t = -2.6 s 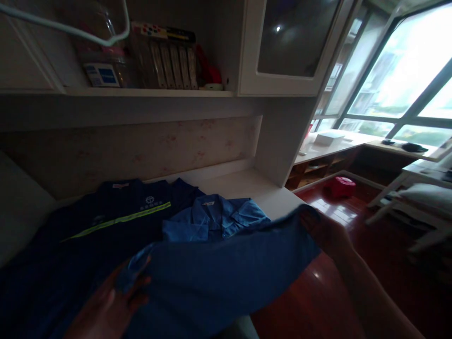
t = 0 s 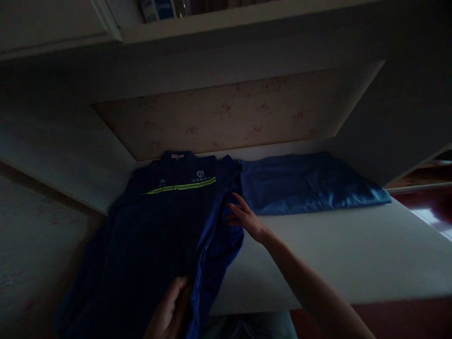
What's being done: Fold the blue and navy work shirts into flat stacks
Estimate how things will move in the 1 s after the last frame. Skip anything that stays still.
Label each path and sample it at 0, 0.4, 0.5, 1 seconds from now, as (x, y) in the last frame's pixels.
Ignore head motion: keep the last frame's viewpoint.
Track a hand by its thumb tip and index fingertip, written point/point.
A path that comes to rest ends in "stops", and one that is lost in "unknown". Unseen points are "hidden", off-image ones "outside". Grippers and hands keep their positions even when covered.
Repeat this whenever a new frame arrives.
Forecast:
navy shirt with round logo and thin stripe: (166, 240) (190, 237) (197, 241) (262, 239)
right hand: (231, 204)/(231, 193) (236, 179)/(241, 163) (246, 175)/(251, 158) (314, 190)/(327, 181)

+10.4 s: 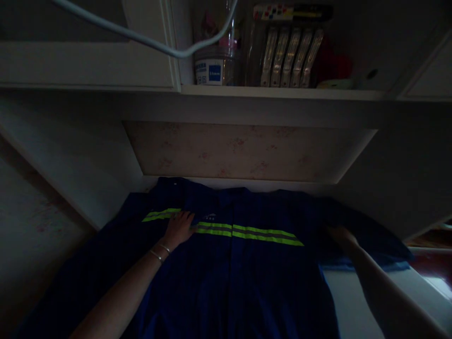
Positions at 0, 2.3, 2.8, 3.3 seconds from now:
left hand: (195, 225)/(197, 216) (142, 217)/(138, 219) unknown

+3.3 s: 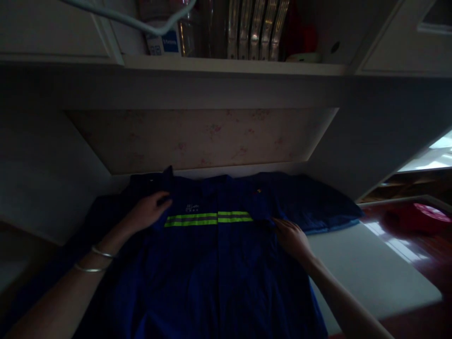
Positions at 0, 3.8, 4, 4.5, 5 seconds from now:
navy shirt with wide reflective stripe: (215, 259) (270, 204) (292, 194) (296, 203) (296, 204)
navy shirt with wide reflective stripe: (81, 235) (81, 235) (81, 235) (81, 235) (87, 275)
left hand: (170, 199)/(168, 196) (214, 200)/(206, 193) (243, 190)/(238, 186) (197, 279)/(194, 263) (172, 293)/(175, 275)

